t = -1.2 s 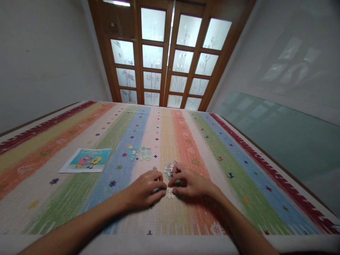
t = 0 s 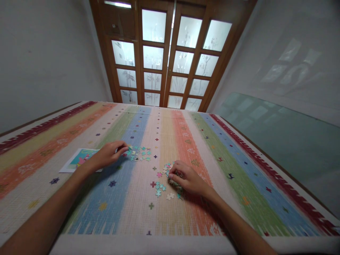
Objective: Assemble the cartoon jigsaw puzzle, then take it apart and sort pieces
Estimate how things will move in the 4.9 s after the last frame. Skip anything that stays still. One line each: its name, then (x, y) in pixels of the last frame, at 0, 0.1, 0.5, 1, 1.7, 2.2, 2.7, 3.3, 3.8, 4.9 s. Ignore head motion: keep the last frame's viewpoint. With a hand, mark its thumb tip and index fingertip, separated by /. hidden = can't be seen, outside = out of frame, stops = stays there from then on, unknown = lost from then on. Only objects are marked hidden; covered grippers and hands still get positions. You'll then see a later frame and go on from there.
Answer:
turquoise jigsaw piece: hidden hidden hidden hidden hidden hidden hidden (177, 183) (165, 185) (127, 160)
left hand: (129, 150)/(126, 154) (126, 153)/(123, 157) (128, 157)/(125, 159) (136, 158)/(135, 162) (168, 192)/(173, 189) (168, 192)/(172, 190) (161, 180)/(162, 181) (161, 184)/(165, 188) (165, 189)/(168, 181) (126, 166)/(123, 167)
right hand: (170, 175)/(171, 179) (170, 175)/(172, 179) (174, 169)/(175, 172) (178, 179)/(177, 178) (180, 184)/(177, 184) (174, 183)/(175, 184) (178, 184)/(176, 183) (176, 188)/(176, 188) (167, 187)/(166, 182) (171, 173)/(173, 174)

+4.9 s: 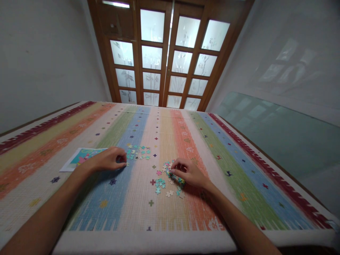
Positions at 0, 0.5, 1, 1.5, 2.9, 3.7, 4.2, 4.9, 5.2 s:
dark patterned jigsaw piece: hidden hidden hidden (171, 180) (167, 180) (132, 161) (128, 164) stops
left hand: (126, 164)/(123, 166) (126, 165)/(121, 167) (129, 165)/(121, 166) (125, 163)/(120, 166) (156, 182)/(154, 179) (132, 164)/(125, 168) (125, 162)/(122, 164) (127, 162)/(119, 164) (128, 160)/(120, 163)
right hand: (170, 171)/(172, 172) (174, 168)/(175, 169) (176, 183)/(172, 182) (173, 185)/(170, 187) (168, 176)/(169, 182) (169, 174)/(167, 178) (172, 167)/(173, 172) (177, 168)/(174, 167) (176, 170)/(175, 170)

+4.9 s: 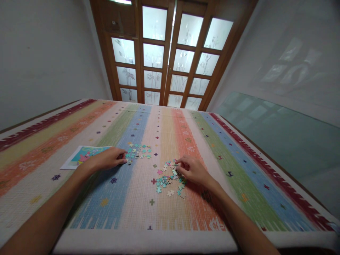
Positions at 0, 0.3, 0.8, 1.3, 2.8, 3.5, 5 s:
left hand: (127, 161)/(120, 163) (129, 158)/(121, 162) (142, 161)/(138, 164) (161, 182)/(165, 175) (162, 180)/(165, 178) (161, 178)/(165, 177) (134, 162)/(135, 164)
right hand: (178, 167)/(175, 166) (177, 169)/(176, 170) (178, 163)/(181, 169) (181, 163)/(179, 166) (178, 165)/(175, 165) (178, 167)/(175, 169) (182, 161)/(180, 164)

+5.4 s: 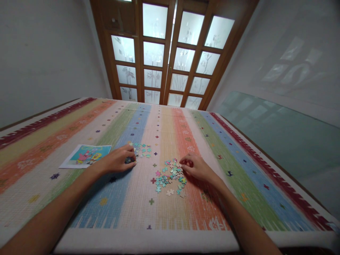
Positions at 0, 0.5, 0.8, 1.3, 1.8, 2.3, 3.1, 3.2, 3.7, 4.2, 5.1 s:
teal and green jigsaw piece: hidden hidden hidden hidden hidden (175, 169) (160, 178) (157, 173) (141, 162) stops
left hand: (135, 163)/(134, 164) (134, 162)/(136, 163) (136, 162)/(137, 163) (141, 164)/(143, 165) (144, 165)/(146, 168) (163, 184)/(165, 181) (161, 180)/(160, 179) (157, 176)/(156, 174) (140, 164)/(140, 164) (134, 162)/(133, 165) (126, 164)/(130, 162)
right hand: (183, 166)/(180, 166) (183, 164)/(182, 166) (187, 163)/(181, 166) (179, 166)/(177, 167) (180, 169)/(178, 169) (175, 170)/(176, 170) (164, 181)/(162, 182) (165, 178)/(164, 179) (171, 170)/(171, 174) (177, 162)/(178, 165) (183, 176)/(183, 174)

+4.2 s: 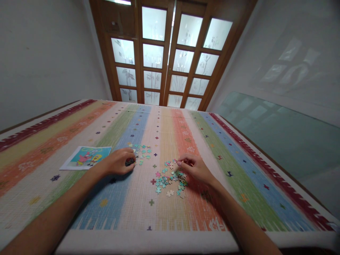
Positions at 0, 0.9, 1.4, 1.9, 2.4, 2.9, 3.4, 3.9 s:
light teal jigsaw piece: hidden hidden hidden hidden (172, 173) (164, 177) (155, 168) (145, 163)
left hand: (134, 164)/(133, 166) (126, 165)/(130, 163) (128, 163)/(132, 163) (147, 174)/(150, 176) (159, 181)/(164, 177) (162, 180)/(165, 174) (156, 170)/(154, 171) (149, 164)/(144, 166)
right hand: (177, 162)/(178, 166) (183, 177)/(183, 175) (183, 166)/(181, 167) (187, 177)/(183, 176) (173, 177)/(170, 175) (169, 178)/(168, 179) (168, 172)/(169, 175) (179, 159)/(180, 165)

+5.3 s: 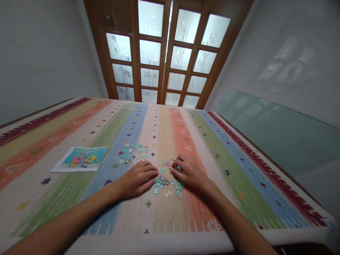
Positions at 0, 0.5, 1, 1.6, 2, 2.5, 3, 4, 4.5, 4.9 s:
left hand: (156, 180)/(161, 177) (156, 181)/(163, 178) (157, 187)/(165, 178) (158, 188)/(166, 180) (158, 189)/(166, 179) (158, 187)/(165, 181) (158, 185)/(164, 181) (162, 199)/(170, 193) (164, 203)/(171, 203) (163, 198)/(171, 199)
right hand: (172, 170)/(172, 170) (173, 167)/(173, 170) (174, 179)/(174, 179) (168, 175)/(169, 176) (170, 176)/(171, 176) (168, 180)/(167, 178) (166, 181)/(164, 180) (181, 190)/(174, 189) (177, 182)/(177, 184) (175, 181)/(172, 181)

